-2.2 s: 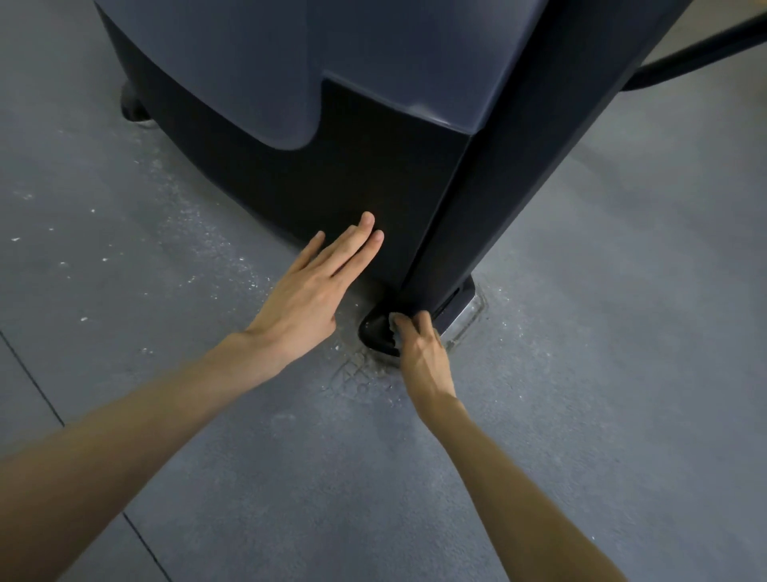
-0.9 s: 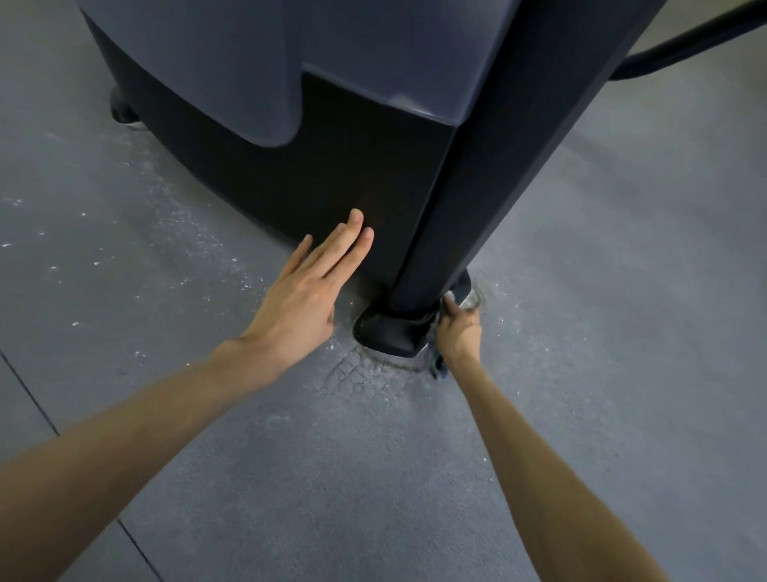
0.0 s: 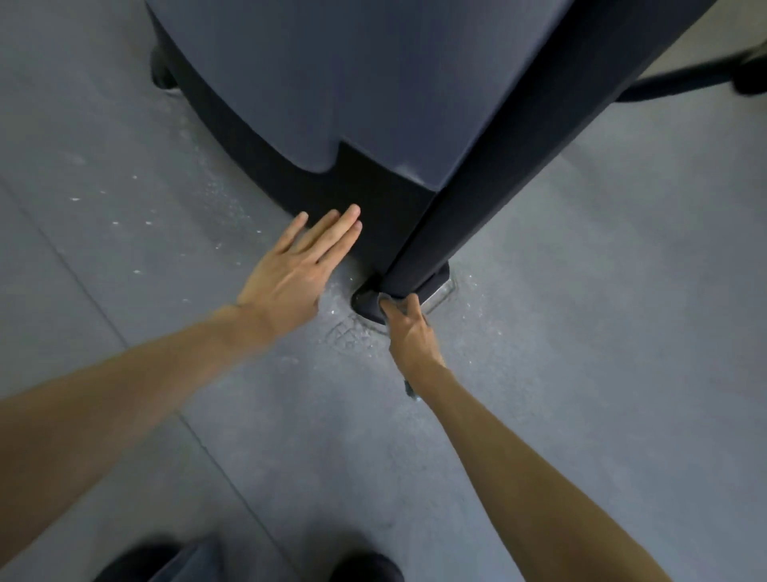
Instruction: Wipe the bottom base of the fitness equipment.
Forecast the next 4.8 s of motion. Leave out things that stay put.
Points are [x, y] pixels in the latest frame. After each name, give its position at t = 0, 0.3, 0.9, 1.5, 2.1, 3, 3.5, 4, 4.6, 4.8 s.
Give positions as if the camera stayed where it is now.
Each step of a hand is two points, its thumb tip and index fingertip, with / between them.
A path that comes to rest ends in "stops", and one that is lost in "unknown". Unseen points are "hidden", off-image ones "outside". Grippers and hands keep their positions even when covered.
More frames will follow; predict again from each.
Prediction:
blue zigzag-patterned rag: [394, 310] [370, 202] hidden hidden hidden hidden hidden hidden hidden hidden
left hand: [303, 280]/[352, 219] [192, 172]/outside unknown
right hand: [402, 332]/[383, 301] [405, 250]/[355, 176] unknown

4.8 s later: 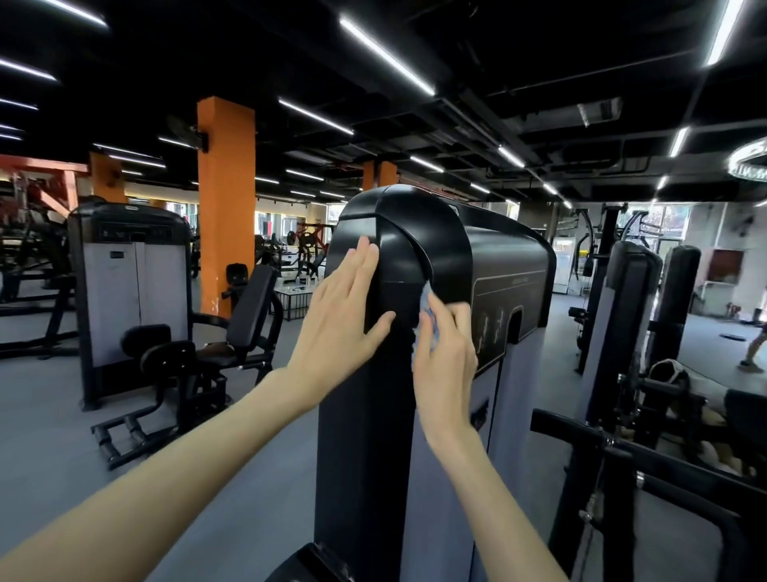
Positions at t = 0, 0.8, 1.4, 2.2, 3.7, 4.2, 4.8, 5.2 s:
blue zigzag-patterned rag: [425, 312] [420, 365] [405, 454] [401, 571] outside outside outside outside
left hand: [390, 314]/[373, 244] [380, 390]/[345, 326] [360, 473]/[347, 404] outside/[368, 541] outside outside outside outside
right hand: [426, 315]/[424, 288] [429, 325]/[429, 336] [419, 415]/[421, 423] [402, 554]/[400, 555] outside outside outside outside

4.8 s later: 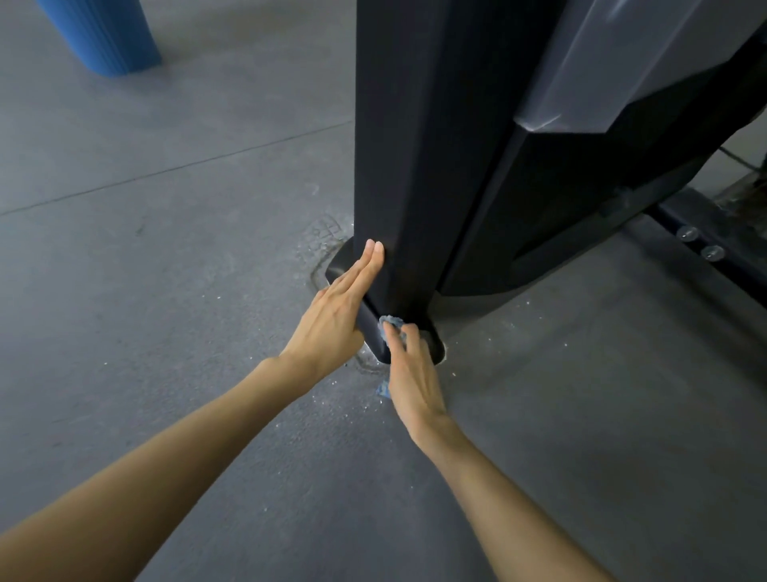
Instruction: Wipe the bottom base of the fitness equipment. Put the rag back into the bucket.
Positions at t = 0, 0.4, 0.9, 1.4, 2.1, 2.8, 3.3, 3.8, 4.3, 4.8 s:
blue zigzag-patterned rag: [391, 332] [418, 367] [409, 347] [400, 349] [392, 348] [459, 256] [435, 313] [669, 246] hidden hidden
left hand: [341, 319]/[379, 242] [338, 320]/[370, 238] [345, 330]/[382, 245] [345, 327]/[378, 242] [331, 317]/[379, 240] [341, 299]/[386, 216] [354, 314]/[389, 224] [578, 286]/[640, 147] unknown
right hand: [387, 369]/[386, 320] [426, 365]/[422, 325] [411, 341]/[402, 333] [392, 386]/[403, 348] [405, 366]/[397, 317] [455, 253]/[463, 227] [436, 316]/[432, 291] [671, 253]/[680, 187] unknown

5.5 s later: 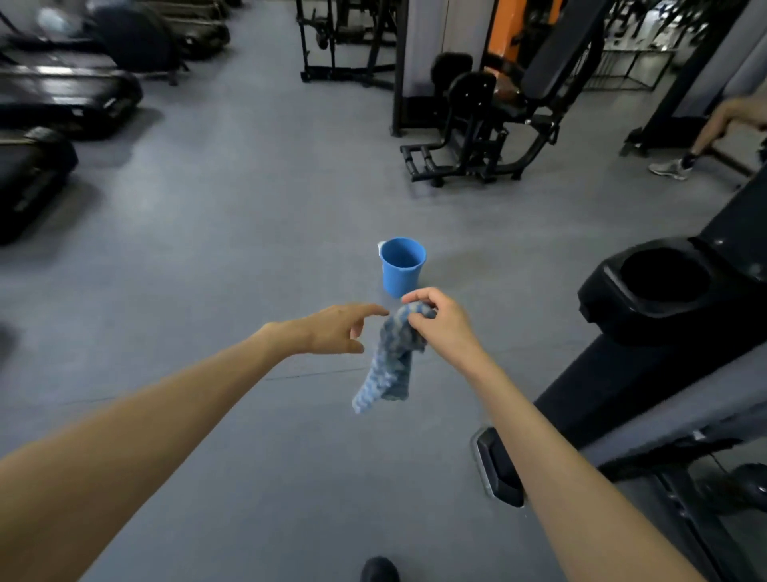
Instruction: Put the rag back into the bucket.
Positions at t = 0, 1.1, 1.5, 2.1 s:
blue zigzag-patterned rag: [393, 354] [385, 179] [415, 183] [413, 248]
left hand: [364, 347]/[386, 313] [385, 174]/[378, 178] [414, 175]/[409, 175] [406, 234]/[408, 239]
right hand: [414, 318]/[403, 303] [405, 165]/[405, 164] [430, 182]/[435, 183] [429, 255]/[429, 260]

